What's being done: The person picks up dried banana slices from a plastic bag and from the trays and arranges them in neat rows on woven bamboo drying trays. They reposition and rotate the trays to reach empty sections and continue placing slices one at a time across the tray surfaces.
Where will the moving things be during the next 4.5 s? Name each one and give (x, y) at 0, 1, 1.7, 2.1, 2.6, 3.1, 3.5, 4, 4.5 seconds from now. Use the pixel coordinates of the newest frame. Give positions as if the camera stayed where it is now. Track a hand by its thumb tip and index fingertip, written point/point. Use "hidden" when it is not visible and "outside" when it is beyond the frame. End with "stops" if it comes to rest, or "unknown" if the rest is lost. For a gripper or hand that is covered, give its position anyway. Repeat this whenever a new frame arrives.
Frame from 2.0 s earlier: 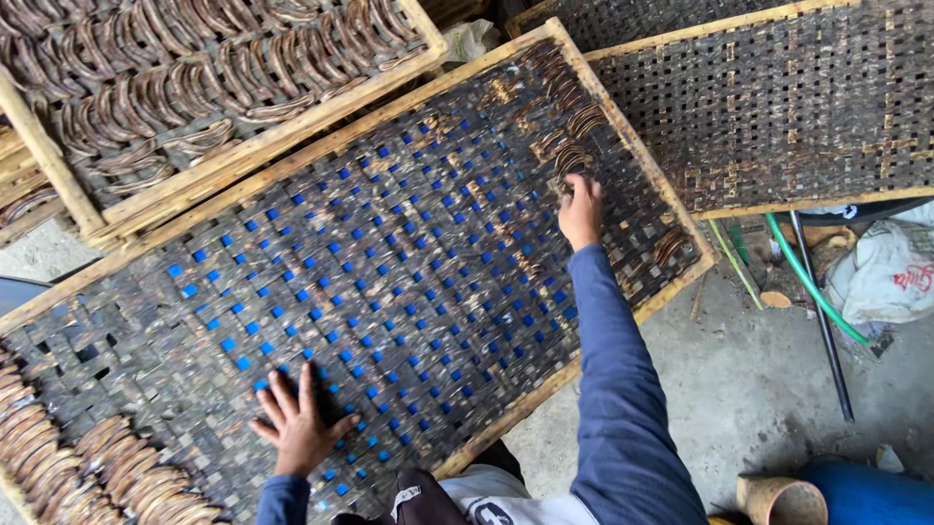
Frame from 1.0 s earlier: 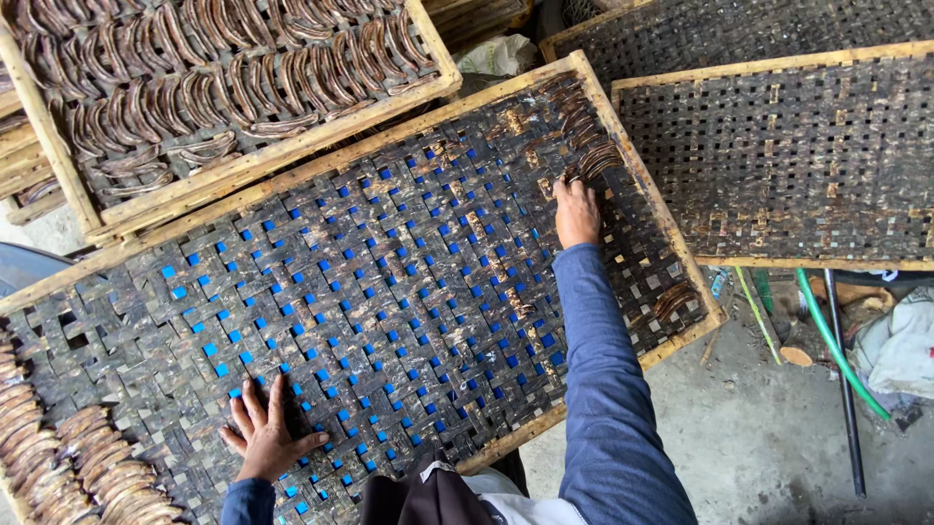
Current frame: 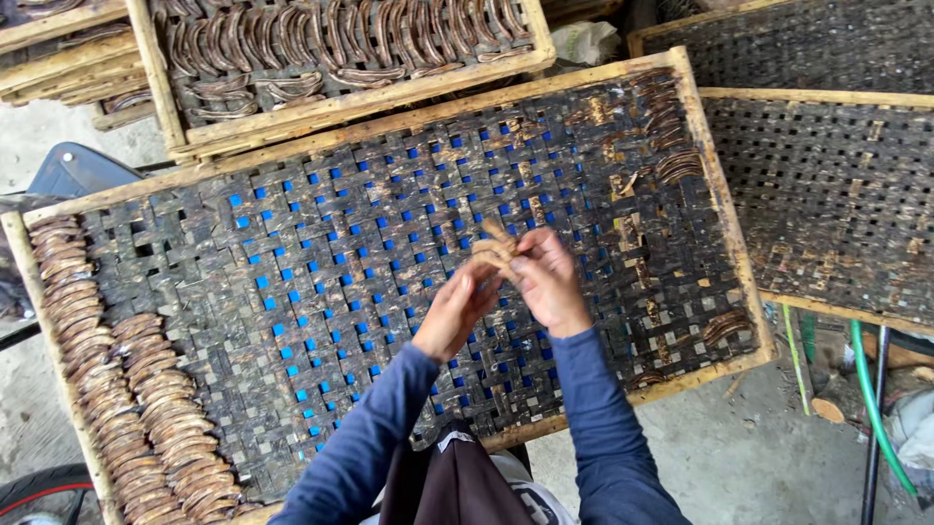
handful of dried banana slices: (495, 252) (435, 276) (448, 273) (430, 305) (428, 305) (423, 294) (123, 310) outside hidden
small bunch of dried banana slices: (679, 166) (679, 166) (679, 166) (672, 169) (686, 166) (642, 188) (458, 279) (372, 312) (205, 324)
left hand: (468, 276)/(484, 257) (396, 252)/(437, 242) (453, 266)/(453, 255) (424, 288)/(425, 284) (426, 288)/(427, 284) (410, 273)/(419, 265) (76, 293)/(93, 282) outside outside
right hand: (517, 262)/(526, 248) (635, 179)/(643, 181) (513, 270)/(514, 264) (667, 176)/(675, 161) (673, 178)/(681, 171) (664, 201)/(676, 187) (495, 282)/(498, 270) (412, 318)/(413, 304) (256, 323)/(250, 312)

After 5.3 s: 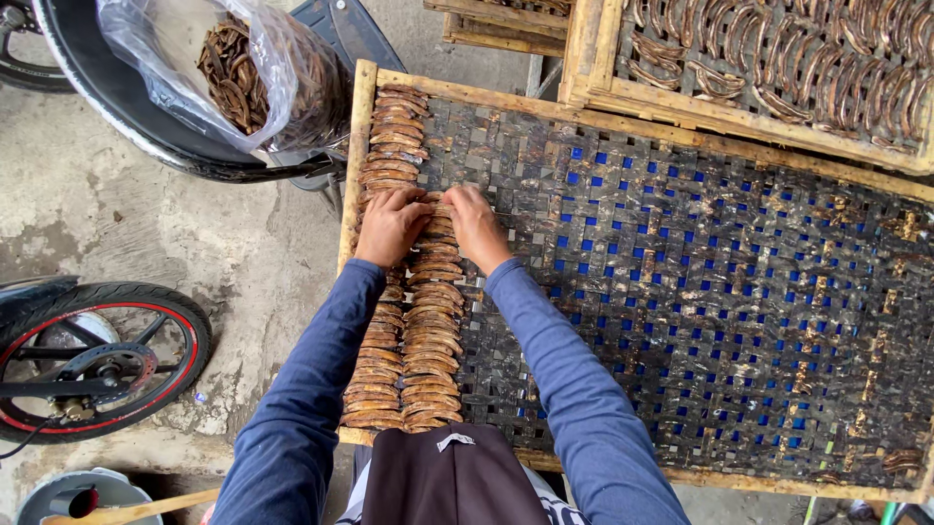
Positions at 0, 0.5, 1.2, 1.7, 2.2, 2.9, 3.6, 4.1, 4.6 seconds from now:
dark dried banana slice: hidden hidden hidden hidden outside outside outside outside (610, 267)
left hand: (428, 218)/(429, 205) (419, 225)/(415, 216) (570, 336)/(553, 272) (546, 337)/(529, 273) (556, 340)/(540, 278) (560, 343)/(541, 280) (560, 342)/(541, 279) (576, 336)/(554, 273) (574, 272)/(571, 243)
right hand: (451, 210)/(448, 200) (471, 228)/(464, 221) (877, 304)/(901, 301) (895, 262)/(916, 246) (906, 279)/(912, 246) (920, 268)/(923, 262) (931, 271)/outside outside (627, 267)/(628, 254)

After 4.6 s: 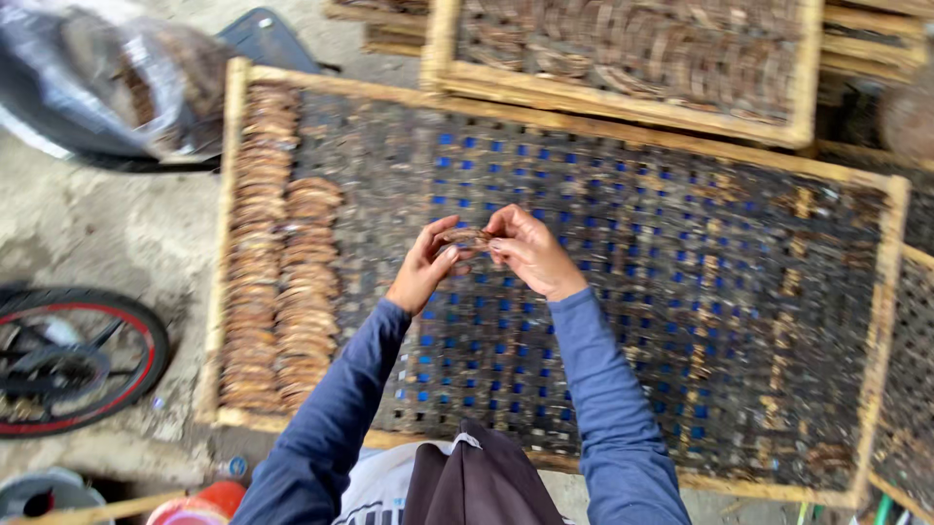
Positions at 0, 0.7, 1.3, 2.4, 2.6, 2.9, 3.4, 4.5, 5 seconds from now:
dark dried banana slice: (470, 239) (310, 160) (302, 153) (323, 159) (319, 157) (314, 167) stops
left hand: (452, 251)/(453, 224) (308, 154)/(301, 149) (308, 157)/(302, 149) (313, 167)/(313, 159) (312, 166)/(312, 156) (309, 174)/(307, 163) (453, 265)/(444, 226) (466, 305)/(449, 236) (469, 305)/(450, 236)
right hand: (494, 242)/(495, 228) (330, 162)/(331, 149) (325, 157)/(321, 146) (359, 163)/(358, 153) (353, 156)/(356, 151) (348, 156)/(343, 153) (605, 237)/(610, 229) (828, 203)/(841, 206) (845, 214)/(849, 202)

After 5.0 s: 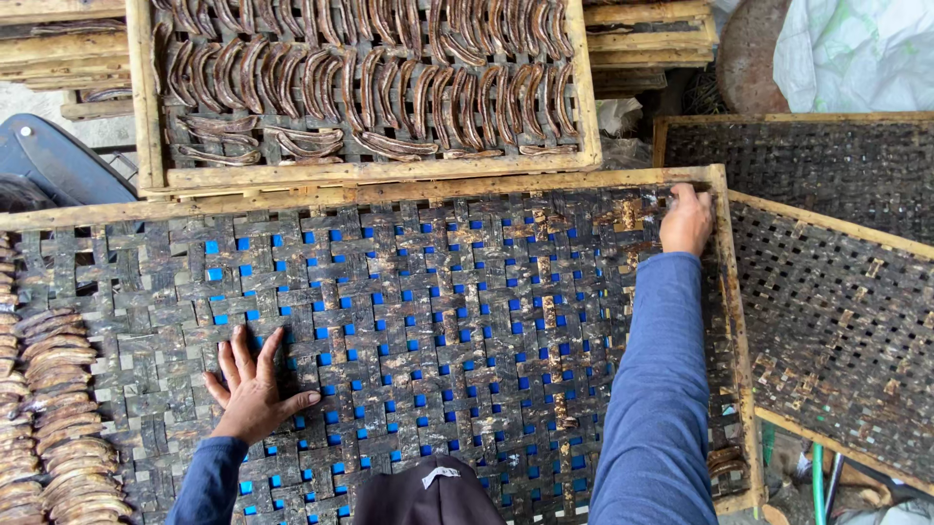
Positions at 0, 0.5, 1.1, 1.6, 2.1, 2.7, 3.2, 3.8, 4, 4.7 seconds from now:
dark dried banana slice: (682, 194) (713, 200) (372, 252) (71, 303) (42, 277) (47, 307) stops
left hand: (318, 399)/(278, 329) (319, 395)/(280, 326) (328, 351)/(301, 310) (64, 298)/(69, 284) (60, 272)/(55, 269) (36, 296)/(38, 280) (320, 376)/(294, 330) (354, 389)/(316, 325) stops
right hand: (676, 200)/(676, 188) (718, 201)/(722, 198) (408, 243)/(400, 235) (117, 289)/(107, 282) (91, 262)/(83, 256) (128, 280)/(124, 278) (514, 303)/(519, 295) (659, 267)/(675, 242) (659, 255)/(671, 251) (697, 255)/(713, 251)

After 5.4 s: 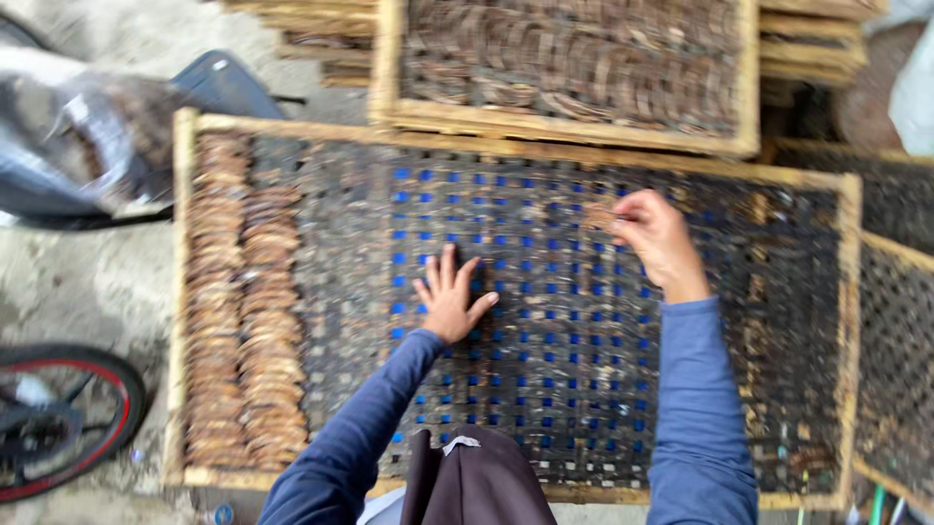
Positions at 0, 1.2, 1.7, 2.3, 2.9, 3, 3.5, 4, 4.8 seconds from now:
dark dried banana slice: (601, 214) (269, 163) (265, 185) (265, 185) (265, 185) (265, 185) (265, 185) (265, 185) hidden
clump of brown dried banana slices: (811, 458) (811, 458) (811, 458) (811, 458) (814, 487) (813, 483) (629, 317) (291, 204) (272, 146)
left hand: (494, 298)/(472, 259) (267, 165)/(266, 156) (235, 180)/(238, 170) (443, 356)/(431, 302) (439, 346)/(424, 294) (443, 346)/(429, 294) (470, 308)/(456, 273) (296, 214)/(288, 196) (270, 144)/(265, 139)
right hand: (614, 225)/(620, 210) (293, 169)/(285, 158) (368, 208)/(371, 203) (738, 444)/(755, 444) (775, 469)/(795, 474) (778, 469)/(808, 468) (661, 325)/(654, 317) (319, 209)/(318, 200) (306, 139)/(303, 133)

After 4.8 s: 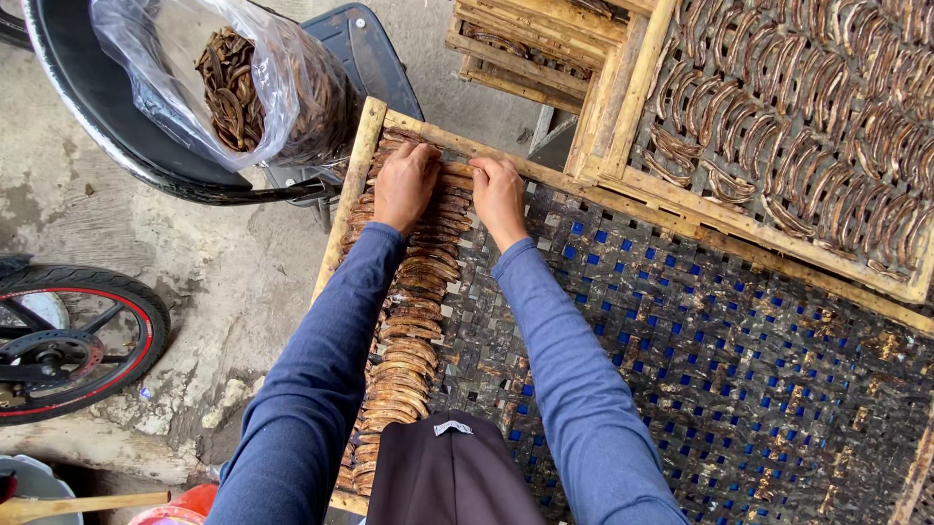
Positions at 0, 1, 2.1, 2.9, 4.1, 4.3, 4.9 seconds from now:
clump of brown dried banana slices: (455, 175) (459, 206) stops
small dried banana piece: hidden hidden outside (446, 168) stops
left hand: (438, 162)/(433, 155) (454, 400)/(462, 381) (491, 423)/(490, 398) (444, 171)/(440, 161) (533, 452)/(539, 409) (529, 451)/(534, 408) (534, 443)/(537, 404)
right hand: (474, 164)/(472, 157) (727, 468)/(738, 462) outside (453, 165)/(452, 153) (626, 411)/(637, 402) (619, 406)/(631, 396) (624, 413)/(632, 400)

